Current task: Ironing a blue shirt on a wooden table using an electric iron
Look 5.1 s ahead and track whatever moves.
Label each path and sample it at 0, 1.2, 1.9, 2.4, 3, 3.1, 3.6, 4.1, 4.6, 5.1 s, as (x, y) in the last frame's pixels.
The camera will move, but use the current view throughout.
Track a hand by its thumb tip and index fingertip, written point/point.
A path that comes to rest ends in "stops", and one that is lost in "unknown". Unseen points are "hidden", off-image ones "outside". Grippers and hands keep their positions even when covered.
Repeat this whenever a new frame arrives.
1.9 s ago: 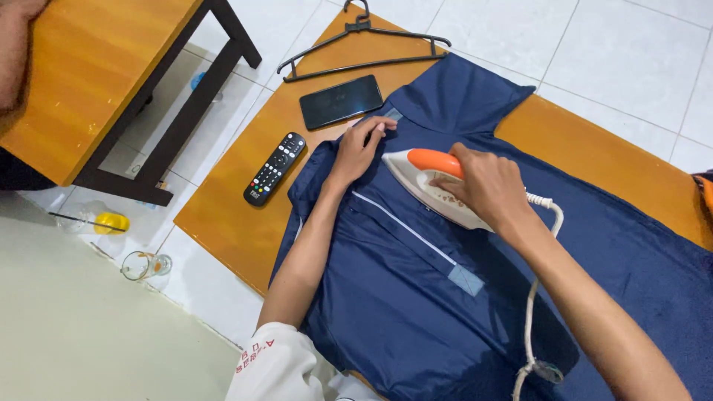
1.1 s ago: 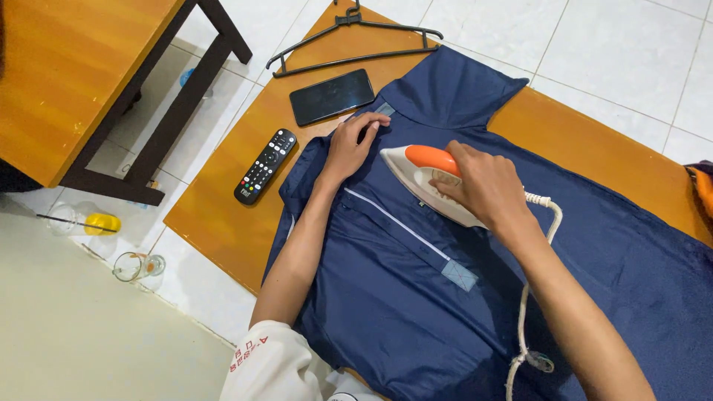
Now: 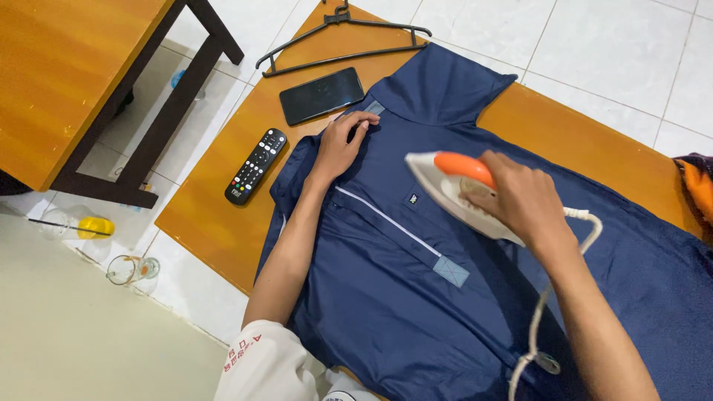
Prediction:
white electric iron with orange handle: (466, 192) (648, 294) (708, 379) (640, 296) (395, 179) (393, 179) (395, 169) (430, 188) (482, 227) (630, 323)
left hand: (364, 121)/(379, 118) (365, 127)/(373, 127) (362, 132)/(373, 130) (361, 131)/(371, 129) (353, 121)/(365, 114) (352, 121)/(365, 115) (343, 115)/(369, 110) (352, 116)/(378, 113) (371, 128)/(385, 124) (364, 132)/(377, 130)
right hand: (473, 200)/(482, 171) (642, 294)/(693, 290) (711, 387)/outside (648, 287)/(670, 272) (399, 182)/(399, 155) (394, 180)/(397, 154) (396, 175)/(402, 145) (434, 193)/(441, 168) (499, 234)/(502, 209) (630, 338)/(654, 311)

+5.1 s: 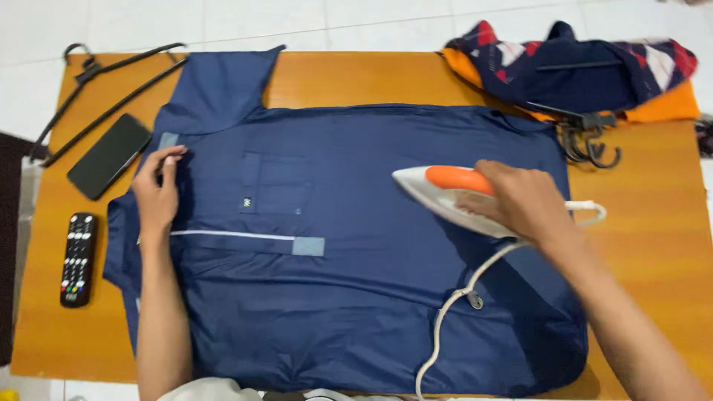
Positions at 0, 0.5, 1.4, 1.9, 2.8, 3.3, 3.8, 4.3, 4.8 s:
white electric iron with orange handle: (465, 198) (551, 222) (219, 172) (241, 168) (447, 201) (534, 218) (488, 192) (268, 175) (250, 179)
left hand: (169, 158)/(183, 149) (175, 159)/(186, 153) (115, 149)/(132, 140) (115, 147)/(138, 141) (142, 150)/(161, 148) (134, 148)/(154, 147) (149, 144)/(150, 136) (155, 149)/(147, 138) (150, 151)/(153, 141)
right hand: (469, 210)/(474, 179) (548, 227)/(579, 216) (228, 174)/(224, 146) (249, 174)/(239, 144) (452, 199)/(465, 190) (547, 214)/(566, 213) (497, 183)/(508, 183) (269, 168)/(273, 152) (263, 165)/(252, 148)

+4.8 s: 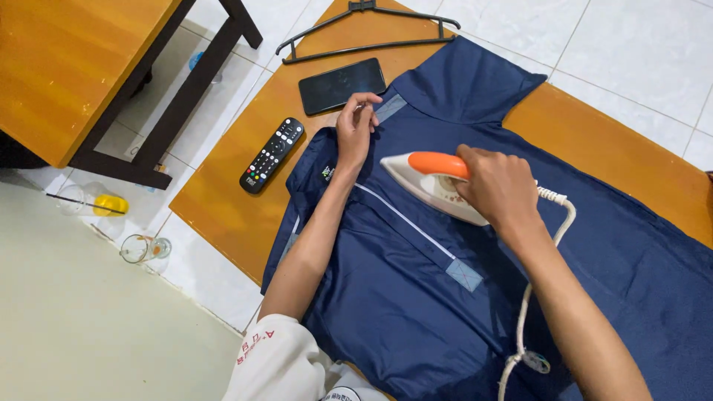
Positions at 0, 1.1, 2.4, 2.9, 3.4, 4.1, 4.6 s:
white electric iron with orange handle: (441, 185) (447, 174) (571, 247) (668, 336) outside (525, 236) (438, 179)
left hand: (368, 108)/(379, 102) (365, 113)/(379, 104) (382, 109)/(391, 110) (381, 114)/(388, 110) (374, 111)/(382, 109) (375, 110)/(387, 105) (372, 109)/(384, 101)
right hand: (464, 181)/(464, 160) (462, 170)/(476, 154) (565, 240)/(613, 249) (665, 339)/outside outside (526, 234)/(547, 221) (446, 178)/(460, 163)

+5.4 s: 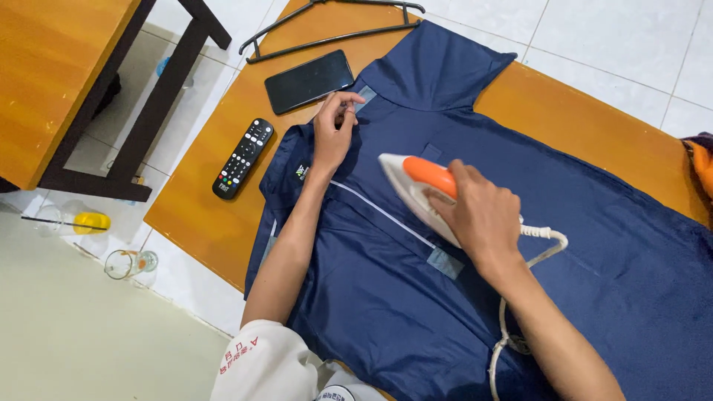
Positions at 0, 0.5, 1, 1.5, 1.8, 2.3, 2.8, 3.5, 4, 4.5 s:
white electric iron with orange handle: (433, 195) (495, 240) (611, 299) outside outside (559, 263) (413, 185) (592, 243) (671, 374) (551, 265)
left hand: (351, 108)/(363, 102) (357, 109)/(371, 108) (362, 107)/(374, 104) (360, 119)/(368, 116) (358, 115)/(365, 114) (363, 122)/(376, 115) (365, 106)/(379, 102) (383, 129)/(391, 119) (373, 127)/(382, 121) (370, 120)/(379, 118)
right hand: (431, 202)/(453, 180) (492, 244)/(522, 232) (613, 299)/(658, 305) (704, 362)/outside outside (569, 270)/(583, 247) (422, 180)/(433, 163) (614, 245)/(638, 245) outside (555, 262)/(579, 271)

